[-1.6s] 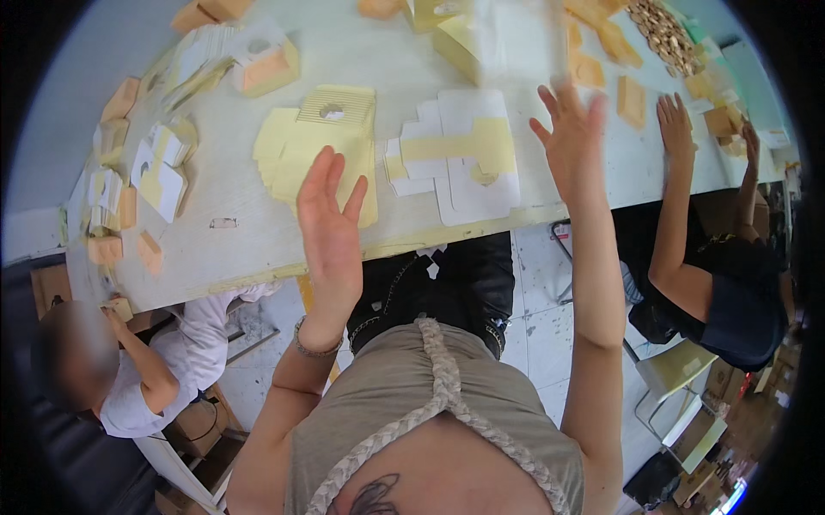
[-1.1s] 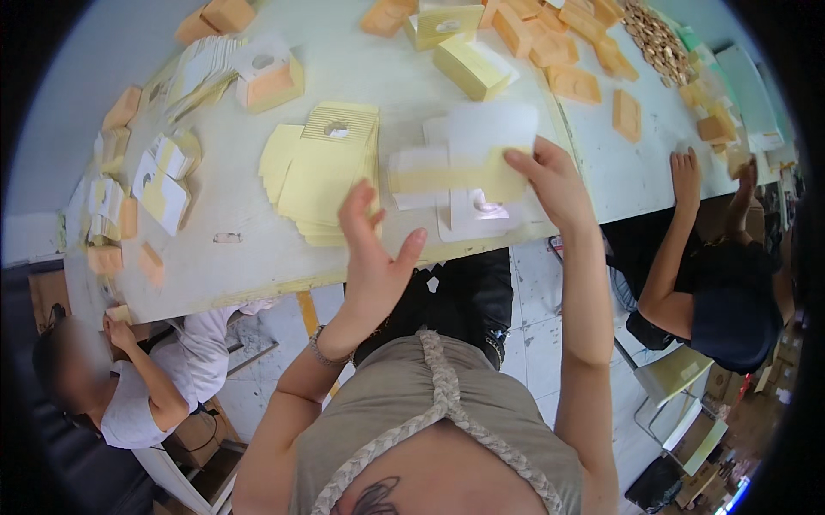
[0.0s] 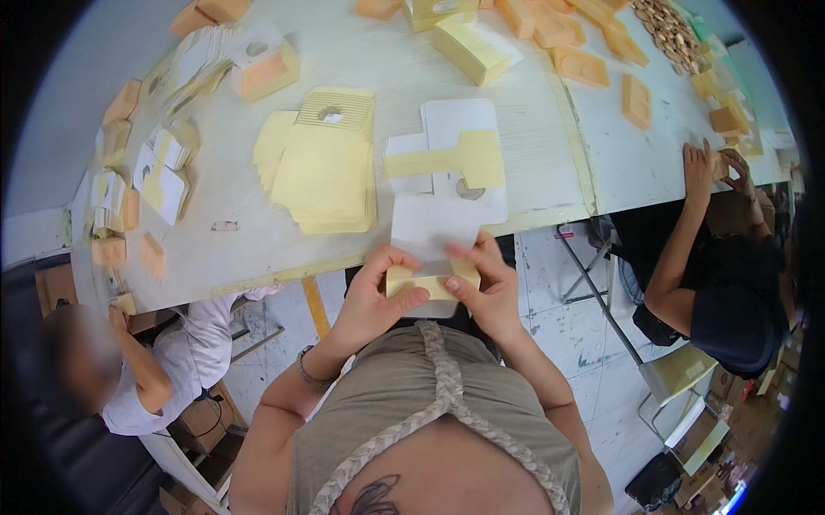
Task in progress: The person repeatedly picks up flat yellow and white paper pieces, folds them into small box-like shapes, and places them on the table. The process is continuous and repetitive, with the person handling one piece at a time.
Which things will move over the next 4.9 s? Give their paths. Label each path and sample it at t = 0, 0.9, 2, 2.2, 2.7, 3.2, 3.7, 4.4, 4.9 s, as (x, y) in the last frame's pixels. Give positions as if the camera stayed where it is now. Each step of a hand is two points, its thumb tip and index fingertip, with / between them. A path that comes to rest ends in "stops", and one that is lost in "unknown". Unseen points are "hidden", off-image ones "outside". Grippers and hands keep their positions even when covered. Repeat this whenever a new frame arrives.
yellow and white paper box: (432, 264) (432, 287) (587, 14) (587, 14) (587, 14) (587, 14) hidden hidden hidden
yellow and white paper box: (458, 160) (458, 160) (463, 154) (475, 163) (440, 249) (446, 266) (430, 287) (432, 298) hidden
left hand: (422, 295)/(415, 267) (430, 319)/(416, 243) (446, 250)/(422, 187) (407, 210)/(347, 155) (432, 335)/(458, 249) (428, 298)/(415, 252) (422, 296)/(412, 261) (406, 293)/(404, 277) (423, 219)/(403, 169)
right hand: (443, 284)/(447, 249) (455, 287)/(434, 265) (477, 113)/(493, 92) (518, 119)/(507, 107) (448, 232)/(461, 174) (492, 277)/(457, 263) (444, 283)/(438, 267) (443, 326)/(448, 287) (446, 149)/(485, 91)

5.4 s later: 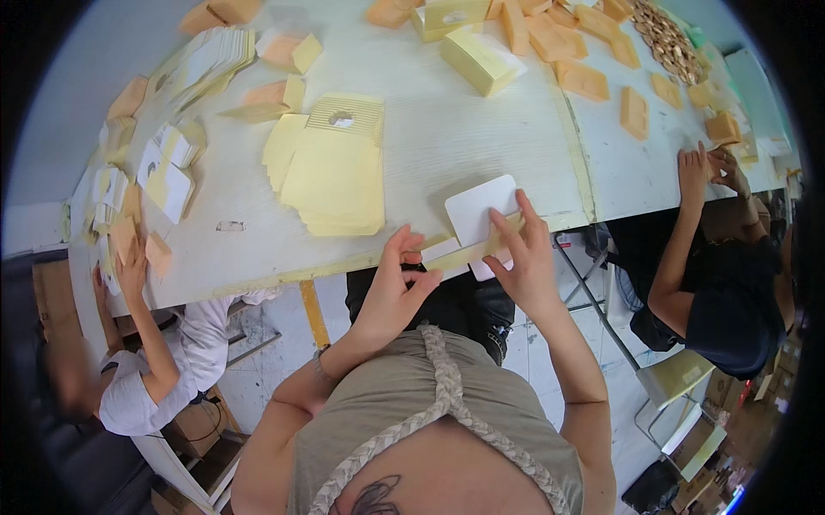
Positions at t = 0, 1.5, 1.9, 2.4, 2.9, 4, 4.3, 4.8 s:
yellow and white paper box: (474, 232) (428, 270) (438, 287) (447, 299) (421, 309) outside stops
stack of flat yellow and white box blanks: (327, 164) (327, 164) (327, 164) (327, 164) (327, 164) (359, 198) (358, 205) (344, 219)
left hand: (434, 274)/(412, 229) (421, 303)/(423, 274) (428, 308)/(417, 277) (438, 329)/(432, 274) (423, 317)/(414, 295) (324, 202)/(318, 184) (333, 221)/(314, 200) (332, 261)/(321, 224)
right hand: (495, 263)/(495, 214) (455, 272)/(463, 230) (445, 271)/(433, 259) (457, 279)/(444, 260) (431, 337)/(423, 287) (382, 189)/(395, 149) (404, 235)/(417, 163) (410, 242)/(371, 220)

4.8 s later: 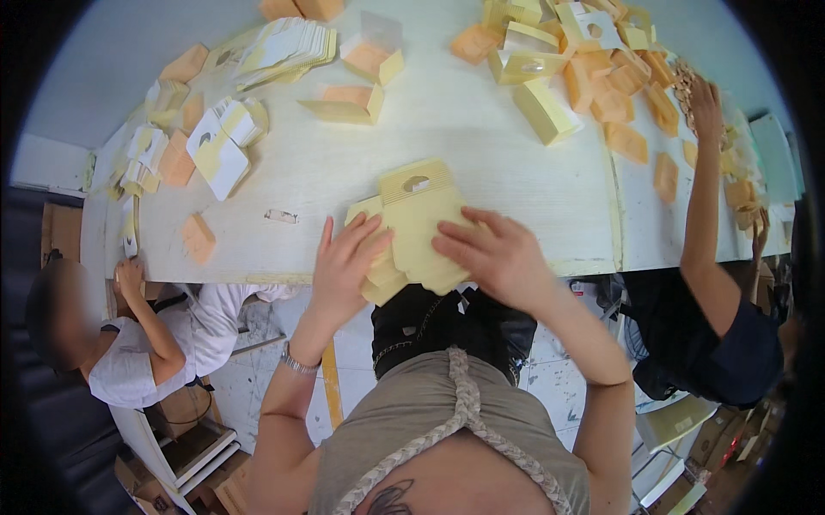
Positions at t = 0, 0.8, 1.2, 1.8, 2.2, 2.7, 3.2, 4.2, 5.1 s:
stack of flat yellow and white box blanks: (412, 232) (450, 190) (456, 193) (488, 173) stops
yellow and white paper box: hidden (452, 190) (470, 184) (511, 226) (503, 257) (491, 293) (495, 319) (546, 76) hidden
left hand: (387, 270)/(388, 232) (421, 186)/(397, 141) (426, 194)/(398, 154) (488, 302)/(512, 235) (499, 308)/(457, 222) (482, 301)/(475, 287) (479, 325)/(477, 280) (411, 214)/(387, 175) (444, 179)/(431, 158)
right hand: (470, 264)/(443, 238) (467, 187)/(495, 155) (500, 184)/(506, 181) (523, 218)/(534, 179) (564, 284)/(541, 230) (499, 304)/(517, 273) (511, 301)/(498, 277) (552, 150)/(555, 129) (505, 178)/(516, 165)

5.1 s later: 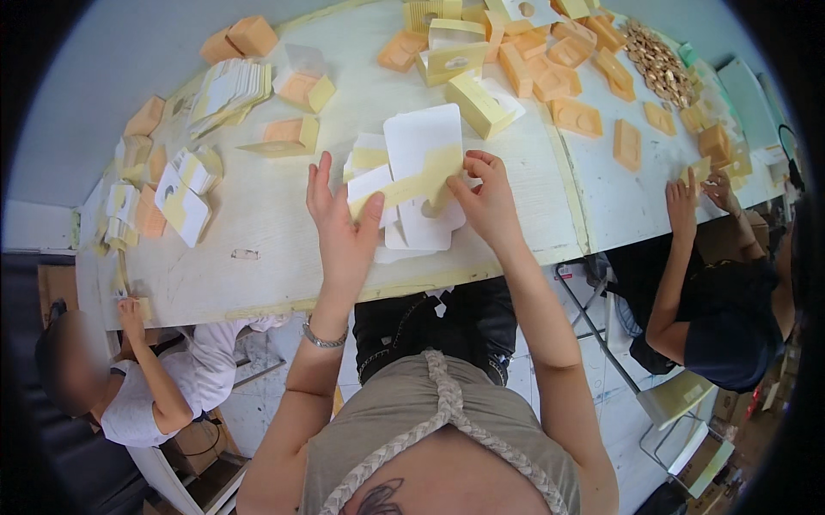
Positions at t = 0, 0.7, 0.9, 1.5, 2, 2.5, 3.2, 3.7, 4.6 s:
yellow and white paper box: (415, 178) (440, 265) (442, 305) (452, 334) (440, 329) (597, 44) stops
yellow and white paper box: hidden (427, 160) (427, 160) (427, 160) (427, 160) (427, 160) (441, 236) (433, 269) (441, 331)
left hand: (376, 197)/(360, 179) (435, 310)/(413, 262) (435, 316)/(423, 301) (435, 351)/(418, 314) (427, 339)/(421, 316) (379, 226)/(349, 184) (440, 304)/(422, 219) (428, 317)/(403, 264) (423, 340)/(407, 309)
right hand: (444, 183)/(456, 167) (487, 282)/(465, 251) (459, 307)/(456, 286) (463, 327)/(448, 303) (451, 353)/(450, 312) (465, 145)/(513, 119) (447, 228)/(460, 193) (483, 279)/(452, 265) (451, 317)/(433, 297)

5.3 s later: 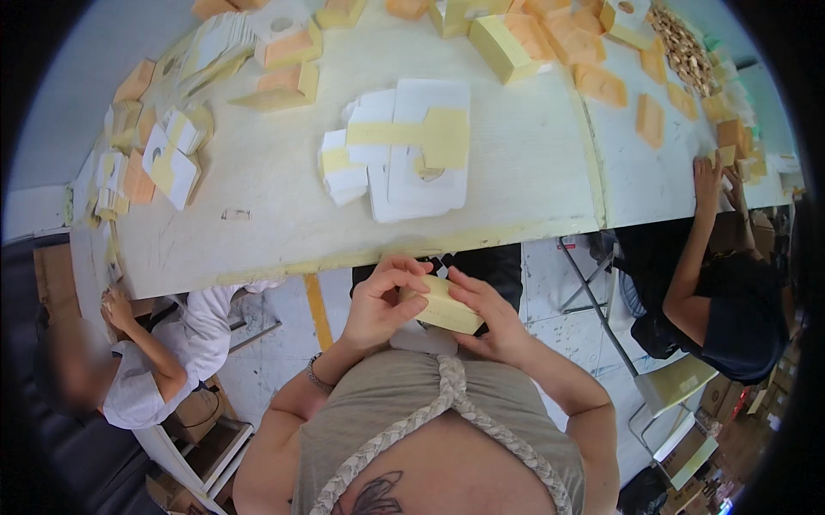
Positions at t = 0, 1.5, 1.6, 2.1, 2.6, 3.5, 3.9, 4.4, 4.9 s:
yellow and white paper box: (441, 306) outside outside outside hidden hidden hidden hidden hidden
yellow and white paper box: (420, 139) (440, 225) (449, 249) (449, 300) (445, 311) outside stops
yellow and white paper box: hidden (393, 131) (393, 131) (393, 131) (393, 131) (398, 148) (445, 182) (459, 229) (457, 280)
left hand: (426, 306)/(423, 289) (424, 266)/(391, 204) (424, 269)/(418, 236) (436, 303)/(425, 274) (435, 326)/(428, 285) (367, 187)/(334, 154) (416, 210)/(400, 152) (421, 256)/(384, 186) (428, 293)/(425, 265)
right hand: (455, 333)/(449, 290) (494, 256)/(483, 200) (492, 258)/(464, 238) (463, 287)/(451, 271) (457, 294)/(444, 277) (422, 138)/(445, 121) (460, 164)/(463, 137) (498, 257)/(482, 203) (476, 266)/(478, 242)

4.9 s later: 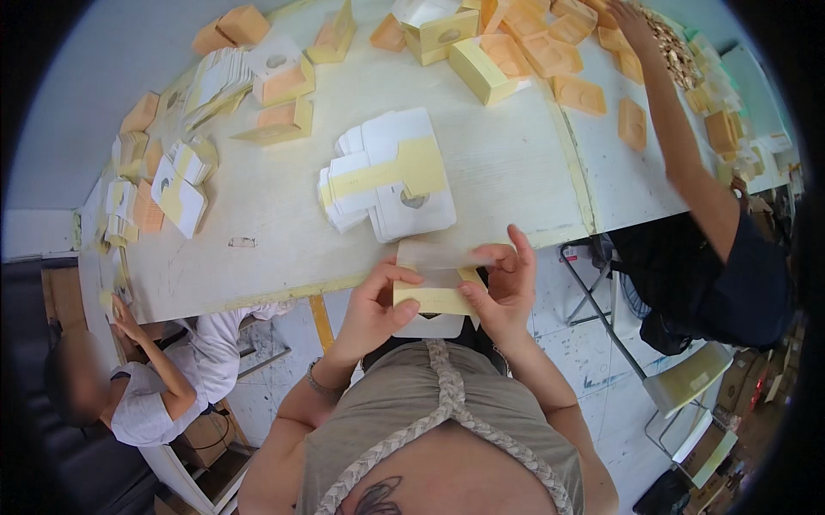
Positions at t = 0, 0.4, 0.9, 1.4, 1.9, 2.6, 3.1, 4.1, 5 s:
yellow and white paper box: (436, 288) (437, 310) (429, 313) hidden hidden hidden hidden hidden hidden
yellow and white paper box: (400, 173) (400, 173) (400, 173) (400, 171) (429, 193) (434, 259) (431, 277) (429, 186) hidden
yellow and white paper box: hidden hidden hidden hidden hidden (407, 167) (407, 167) hidden (436, 216)
left hand: (421, 308)/(416, 281) (424, 333)/(408, 279) (415, 314)/(412, 290) (372, 209)/(338, 173) (406, 236)/(385, 181) (428, 296)/(416, 261) (429, 311)/(410, 255) (355, 232)/(341, 192) (426, 260)/(392, 187)
right hand: (464, 279)/(464, 256) (455, 300)/(444, 278) (447, 343)/(455, 295) (431, 142)/(459, 111) (440, 182)/(452, 151) (445, 288)/(442, 267) (445, 286)/(439, 264) (453, 181)/(451, 154) (445, 200)/(460, 155)

